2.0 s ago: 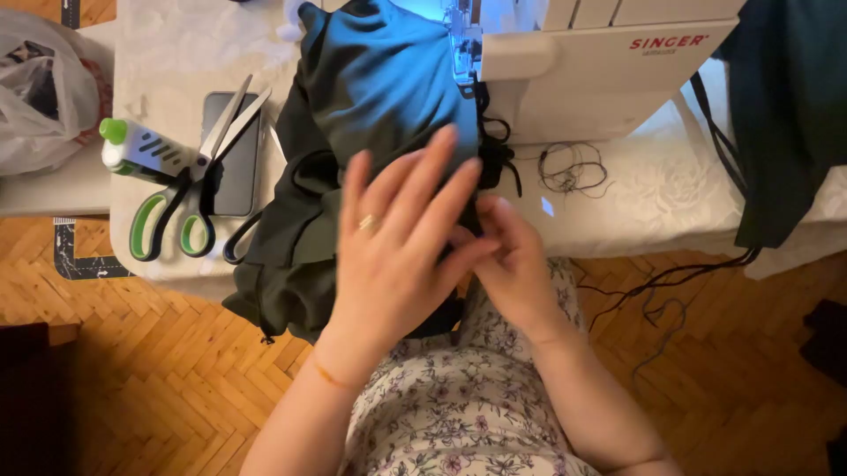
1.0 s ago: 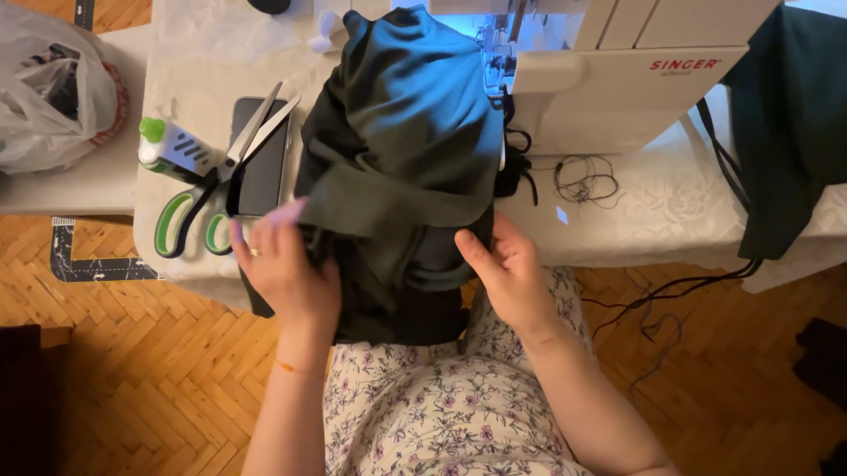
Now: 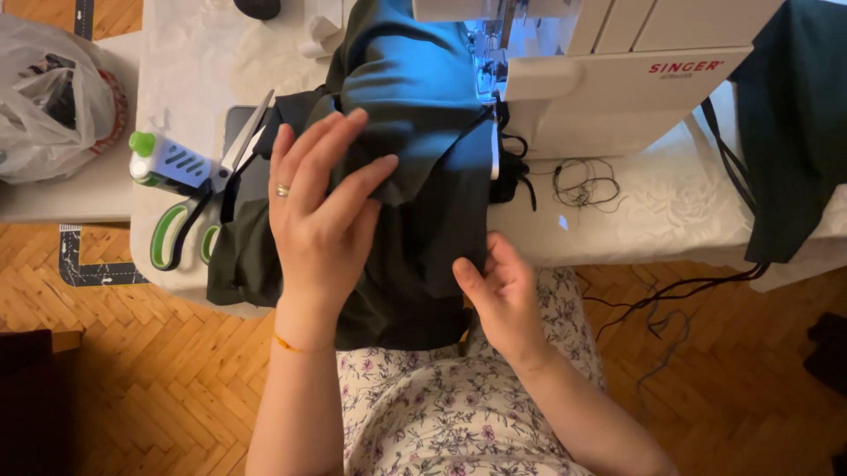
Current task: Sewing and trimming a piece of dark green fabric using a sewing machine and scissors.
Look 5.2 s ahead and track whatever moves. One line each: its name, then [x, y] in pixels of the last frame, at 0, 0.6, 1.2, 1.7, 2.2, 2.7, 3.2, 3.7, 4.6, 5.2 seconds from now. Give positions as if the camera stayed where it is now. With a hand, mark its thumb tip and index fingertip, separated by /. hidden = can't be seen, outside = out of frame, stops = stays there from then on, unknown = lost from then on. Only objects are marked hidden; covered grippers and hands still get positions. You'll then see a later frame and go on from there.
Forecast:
dark green fabric piece: [384, 192] [373, 176] [373, 175] [371, 174] [372, 174] [368, 168] [363, 160] [363, 163] [378, 173] [373, 187]
left hand: [367, 189]/[389, 153] [437, 233]/[444, 215] [444, 245]/[450, 226] [437, 239]/[443, 219] [439, 235]/[444, 218] [439, 226]/[450, 204] [449, 215]/[461, 186] [427, 227]/[434, 188] [427, 240]/[435, 232] [374, 238]/[327, 221]
right hand: [460, 265]/[456, 246] [446, 275]/[445, 268] [441, 277]/[438, 259] [443, 276]/[441, 269] [442, 277]/[440, 268] [451, 269]/[448, 261] [454, 257]/[453, 249] [465, 253]/[460, 245] [479, 251]/[476, 240] [489, 240]/[483, 233]

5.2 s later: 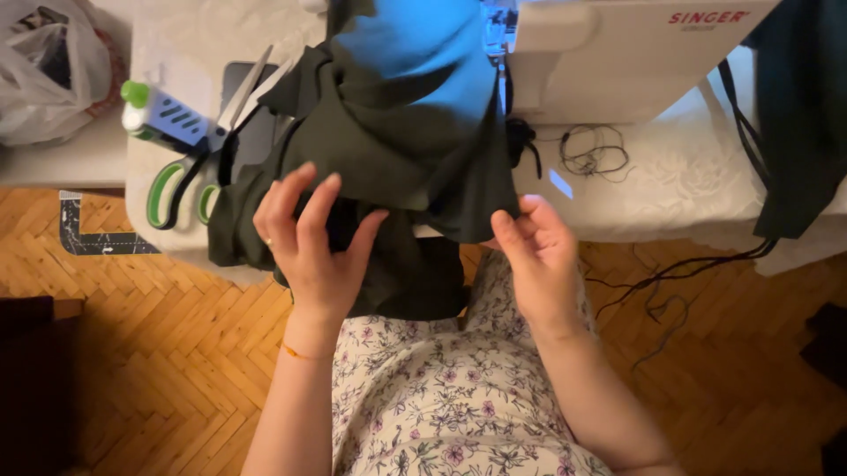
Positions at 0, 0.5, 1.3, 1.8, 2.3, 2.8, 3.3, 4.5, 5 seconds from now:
dark green fabric piece: [381, 152] [363, 171] [349, 155] [354, 157] [376, 143] [376, 153] [370, 154] [363, 151] [357, 161]
left hand: [380, 207]/[331, 186] [354, 134]/[345, 117] [218, 154]/[207, 125] [332, 241]/[289, 194] [399, 187]/[400, 171] [411, 224]/[409, 199] [397, 229]/[385, 219] [443, 265]/[459, 233] [452, 270]/[465, 252]
right hand: [500, 215]/[493, 207] [455, 213]/[592, 115] [529, 61]/[543, 57] [507, 156]/[528, 130] [522, 191]/[530, 162] [516, 237]/[524, 226] [514, 237]/[515, 227] [481, 255]/[476, 244] [488, 253]/[479, 238]

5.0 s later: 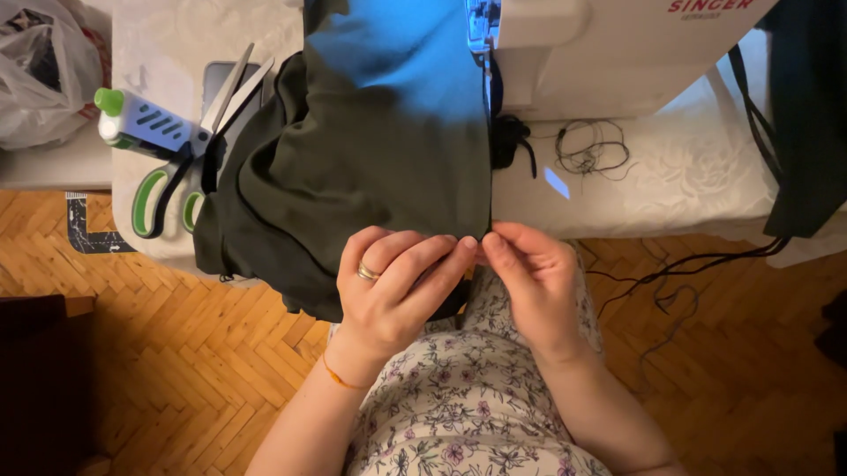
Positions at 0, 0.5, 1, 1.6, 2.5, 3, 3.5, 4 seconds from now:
dark green fabric piece: [357, 152] [360, 155] [359, 137] [360, 134] [357, 138] [357, 137] [354, 141] [350, 143]
left hand: [455, 259]/[468, 240] [455, 269]/[473, 249] [466, 206]/[462, 174] [469, 120]/[463, 120] [462, 126]/[466, 103] [462, 123]/[469, 99] [464, 110]/[467, 91] [459, 90]/[450, 82]
right hand: [492, 243]/[483, 227] [503, 244]/[487, 231] [483, 246]/[474, 241] [478, 249]/[469, 246] [474, 250]/[463, 248] [477, 251]/[468, 250] [483, 240]/[475, 239] [486, 218]/[481, 219]

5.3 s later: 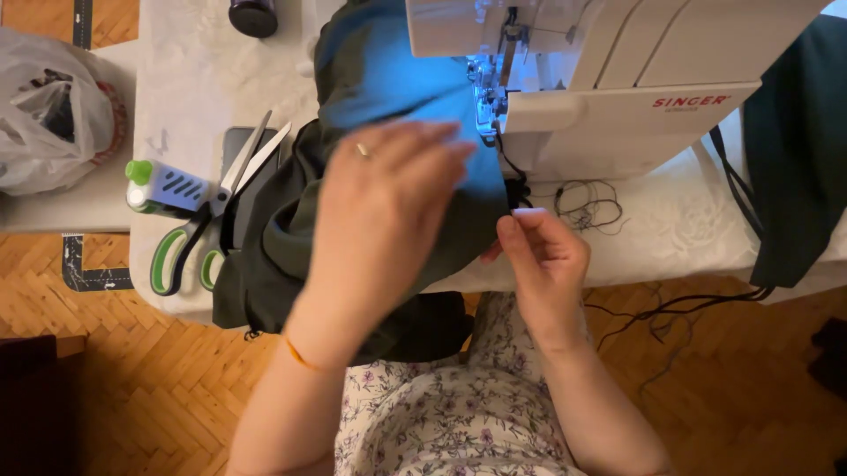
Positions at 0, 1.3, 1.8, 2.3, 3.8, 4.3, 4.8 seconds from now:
left hand: [450, 172]/[462, 142] [479, 253]/[487, 232] [475, 262]/[488, 226] [475, 254]/[486, 230] [430, 211]/[428, 162] [433, 187]/[433, 145] [436, 173]/[437, 133]
right hand: [503, 223]/[499, 227] [529, 250]/[503, 246] [516, 254]/[497, 241] [513, 237]/[498, 223] [490, 212]/[479, 208] [489, 200]/[485, 189] [495, 200]/[491, 168]

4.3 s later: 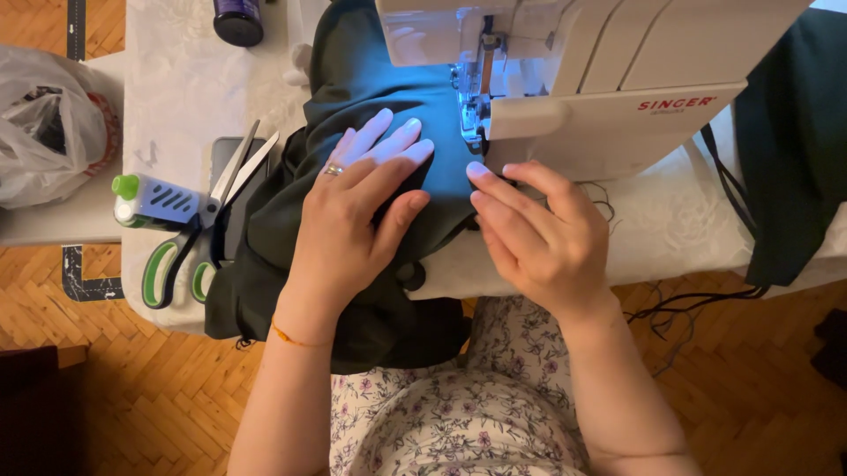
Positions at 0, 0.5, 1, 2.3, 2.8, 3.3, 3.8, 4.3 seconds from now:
dark green fabric piece: [347, 185] [350, 183] [349, 182] [347, 183] [342, 183] [337, 182] [328, 178] [314, 189]
left hand: [427, 191]/[427, 149] [430, 177]/[430, 136] [430, 162]/[427, 128] [482, 186]/[477, 147] [475, 167]/[454, 117] [464, 139]/[445, 102] [450, 118]/[434, 80] [429, 111]/[399, 56]
right hand: [485, 204]/[480, 194] [491, 204]/[487, 172] [481, 197]/[485, 152] [490, 217]/[497, 182] [489, 214]/[494, 178] [484, 210]/[489, 175] [484, 185]/[489, 173] [484, 185]/[486, 174]

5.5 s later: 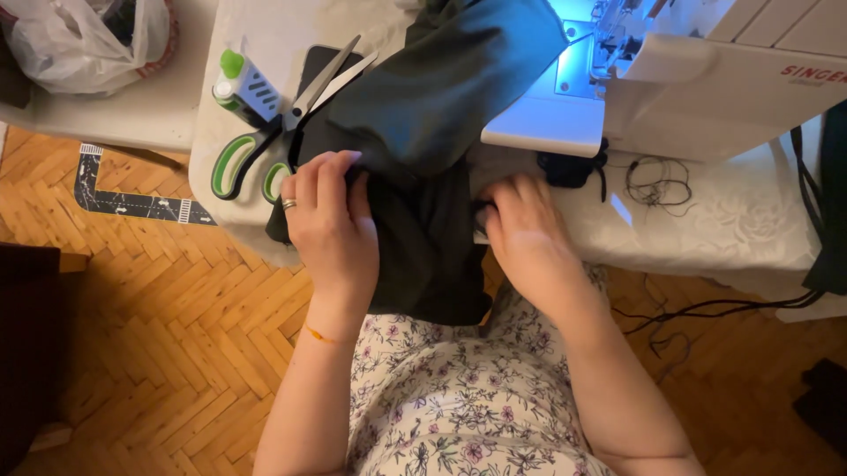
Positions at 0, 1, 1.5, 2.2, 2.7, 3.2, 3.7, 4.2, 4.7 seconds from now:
dark green fabric piece: [410, 145] [412, 165] [413, 158] [407, 166] stops
black-handled scissors: [479, 222] [487, 236] [594, 239] [629, 247] [584, 255] [594, 285] [587, 327] [535, 333] [524, 329]
left hand: [359, 177]/[354, 155] [354, 190]/[346, 169] [367, 193]/[362, 157] [486, 225]/[509, 200] [461, 248]/[487, 223] [390, 256]/[397, 230] [521, 353]/[598, 378] [527, 371]/[552, 380] [511, 363]/[532, 382]
right hand: [487, 215]/[490, 196] [520, 268]/[525, 239] [647, 281]/[671, 271] [733, 268]/[707, 252] [653, 239]/[618, 233] [694, 282]/[661, 262] [675, 365]/[675, 340] [576, 387]/[585, 379] [546, 405]/[553, 386]

